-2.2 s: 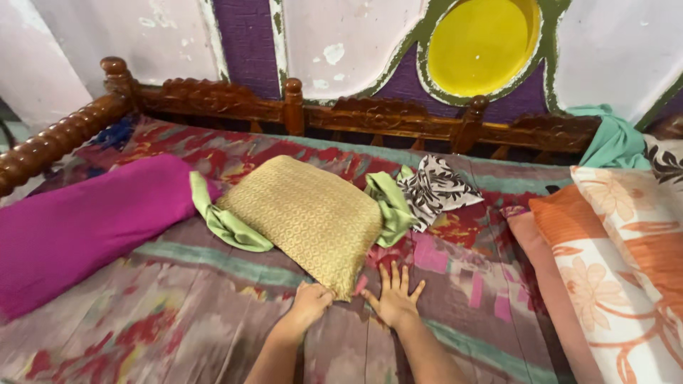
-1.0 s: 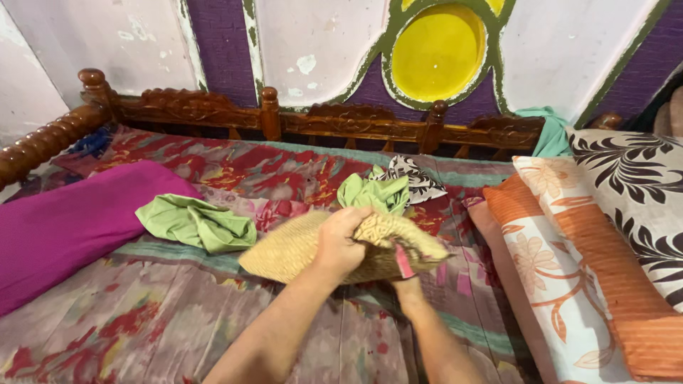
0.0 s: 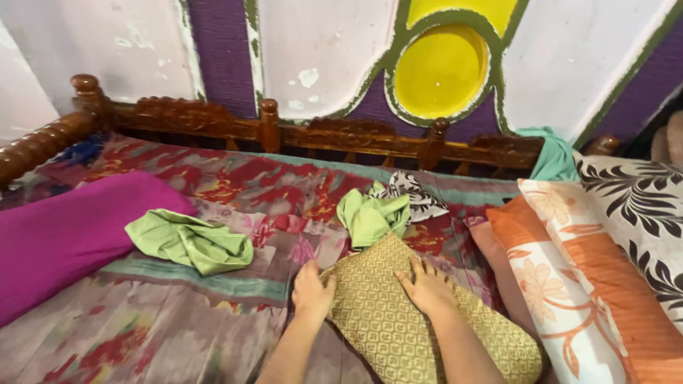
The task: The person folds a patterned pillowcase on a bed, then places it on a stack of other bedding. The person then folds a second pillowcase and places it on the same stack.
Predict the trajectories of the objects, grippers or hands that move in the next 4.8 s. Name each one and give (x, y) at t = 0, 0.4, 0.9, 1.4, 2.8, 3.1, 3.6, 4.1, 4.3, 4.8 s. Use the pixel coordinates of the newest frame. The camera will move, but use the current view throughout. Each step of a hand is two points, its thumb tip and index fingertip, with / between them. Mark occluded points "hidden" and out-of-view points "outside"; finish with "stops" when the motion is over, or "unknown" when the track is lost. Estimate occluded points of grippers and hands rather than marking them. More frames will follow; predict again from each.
white leaf-print pillowcase: (416, 197) (416, 197) (416, 197) (416, 197) (325, 234) (330, 240) (312, 238) (303, 275) (298, 281) (285, 231)
light green cloth: (371, 215) (371, 215) (384, 202) (295, 187) (245, 183) stops
left hand: (332, 275)/(313, 259) (385, 247)/(376, 231) (352, 192)/(345, 193) (339, 201)/(318, 184) (321, 282)/(322, 268) (303, 277)/(301, 259) (218, 250)/(219, 236) (294, 299)/(294, 285) (255, 293)/(256, 278) (197, 223)/(200, 209)
right hand: (397, 272)/(414, 255) (404, 268)/(417, 255) (409, 265)/(418, 254) (407, 263)/(416, 251) (329, 291)/(348, 265) (358, 259)/(353, 258) (444, 236)/(437, 227) (337, 280)/(312, 252) (366, 257)/(352, 255) (380, 189)/(376, 177)

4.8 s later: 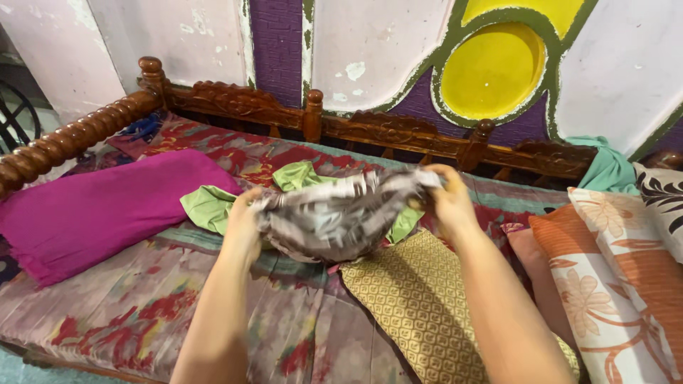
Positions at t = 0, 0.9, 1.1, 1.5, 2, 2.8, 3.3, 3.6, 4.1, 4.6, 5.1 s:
gold patterned cushion: (432, 309) (428, 307) (432, 306) (423, 328) (396, 320) (412, 305) (433, 314) (436, 313) (415, 319) (417, 306) (433, 299)
white leaf-print pillowcase: (339, 217) (330, 223) (333, 220) (340, 220) (349, 205) (339, 214) (335, 218) (337, 219) (339, 218) (331, 212) (334, 212)
left hand: (261, 202)/(263, 190) (303, 289)/(301, 278) (306, 289)/(303, 281) (317, 276)/(331, 266) (337, 224)/(337, 220) (309, 275)/(306, 271) (320, 286)/(315, 279) (329, 290)/(327, 284) (333, 286)/(328, 283) (395, 225)/(387, 216) (405, 211)/(400, 211)
right hand: (429, 187)/(427, 175) (432, 253)/(456, 259) (438, 258)/(455, 263) (422, 279)/(426, 263) (368, 272)/(380, 260) (404, 247)/(426, 237) (364, 289)/(369, 274) (349, 281)/(360, 259) (427, 269)/(452, 283) (413, 274)/(439, 273) (416, 278)/(434, 274)

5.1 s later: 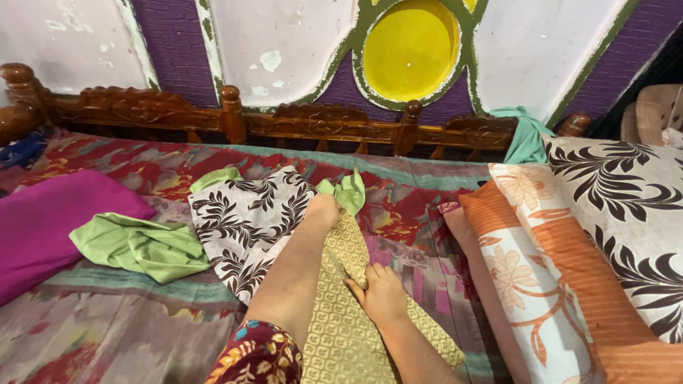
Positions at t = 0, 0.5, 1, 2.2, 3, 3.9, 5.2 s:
gold patterned cushion: (352, 315) (356, 313) (361, 334) (365, 337) (363, 334) (377, 262) (372, 300)
white leaf-print pillowcase: (251, 224) (254, 224) (284, 232) (284, 237) (280, 240) (318, 191) (308, 230)
left hand: (338, 206)/(333, 206) (332, 207)/(327, 204) (368, 260)/(374, 254) (258, 308)/(248, 309) (275, 328)/(272, 331) (348, 273)/(342, 256) (288, 302)/(288, 297)
right hand: (348, 281)/(367, 273) (351, 283)/(371, 276) (356, 277)/(374, 262) (291, 375)/(299, 322) (289, 311)/(305, 284) (358, 273)/(364, 264) (307, 293)/(311, 291)

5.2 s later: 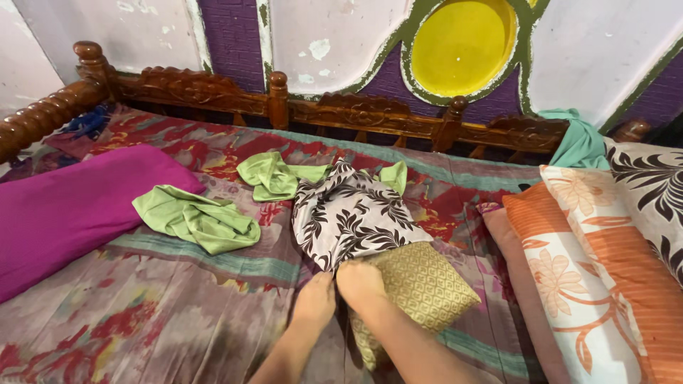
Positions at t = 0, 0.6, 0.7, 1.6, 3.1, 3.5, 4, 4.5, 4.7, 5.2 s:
gold patterned cushion: (411, 290) (397, 305) (401, 306) (381, 332) (364, 304) (388, 301) (355, 314) (381, 322) (361, 321) (353, 321)
white leaf-print pillowcase: (352, 217) (349, 227) (350, 225) (351, 234) (351, 227) (352, 229) (358, 235) (368, 248) (368, 247) (363, 245)
left hand: (329, 283)/(329, 279) (337, 303)/(330, 305) (339, 304)/(332, 302) (409, 275)/(416, 264) (307, 310)/(301, 305) (373, 329)/(381, 301) (402, 325)/(420, 302) (376, 302)/(380, 280) (320, 278)/(321, 268) (303, 304)/(297, 303)
right hand: (348, 277)/(351, 275) (420, 260)/(442, 261) (426, 258)/(435, 268) (401, 282)/(420, 276) (365, 325)/(362, 279) (421, 258)/(427, 243) (439, 299)/(442, 300) (436, 328)/(444, 333) (436, 329)/(445, 334) (352, 349)/(345, 331)

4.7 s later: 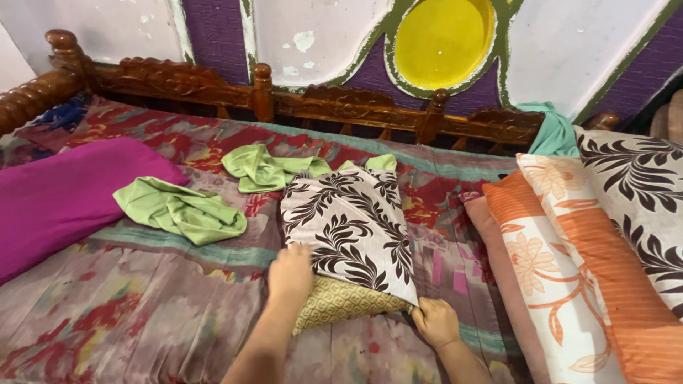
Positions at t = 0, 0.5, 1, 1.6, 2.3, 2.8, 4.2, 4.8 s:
gold patterned cushion: (344, 301) (336, 300) (369, 272) (349, 278) (311, 277) hidden (391, 279) (479, 271)
white leaf-print pillowcase: (350, 229) (345, 228) (337, 217) (339, 217) (344, 219) (343, 221) (344, 219) (376, 232)
left hand: (303, 260)/(304, 251) (286, 286)/(279, 285) (286, 289)/(280, 293) (328, 312)/(340, 294) (374, 269)/(371, 261) (326, 279)/(332, 267) (322, 286)/(322, 296) (278, 235)/(250, 215)
right hand: (414, 306)/(423, 311) (335, 326)/(328, 309) (320, 267)/(321, 265) (406, 265)/(411, 250) (406, 295)/(408, 292) (399, 291)/(405, 285) (331, 263)/(322, 236) (463, 184)/(457, 189)

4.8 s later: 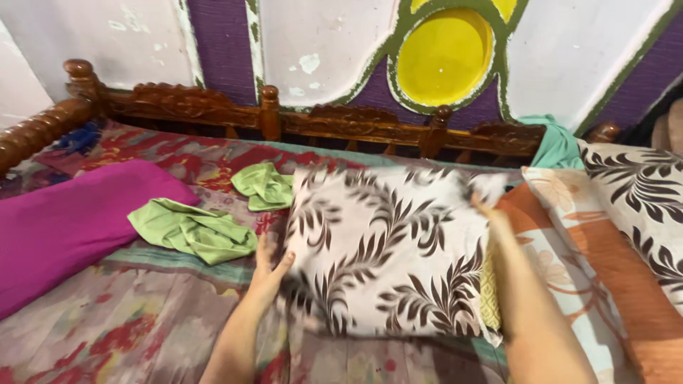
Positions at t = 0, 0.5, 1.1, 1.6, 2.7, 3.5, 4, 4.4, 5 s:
gold patterned cushion: (490, 288) (448, 261) hidden hidden hidden hidden hidden hidden hidden
white leaf-print pillowcase: (386, 251) (368, 296) (386, 294) (385, 287) (390, 290) (390, 290) (390, 290) (390, 290) (384, 297)
left hand: (290, 256)/(263, 237) (302, 271)/(284, 275) (328, 273)/(299, 259) (357, 285)/(342, 260) (372, 269)/(359, 248) (347, 262)/(334, 244) (357, 266)/(342, 247) (367, 275)/(352, 253) (334, 270)/(318, 274)
right hand: (470, 202)/(464, 207) (415, 288)/(440, 274) (462, 259)/(464, 269) (459, 224)/(464, 228) (432, 247)/(436, 233) (429, 237)/(440, 235) (440, 258)/(444, 242) (388, 277)/(400, 252) (448, 253)/(453, 256)

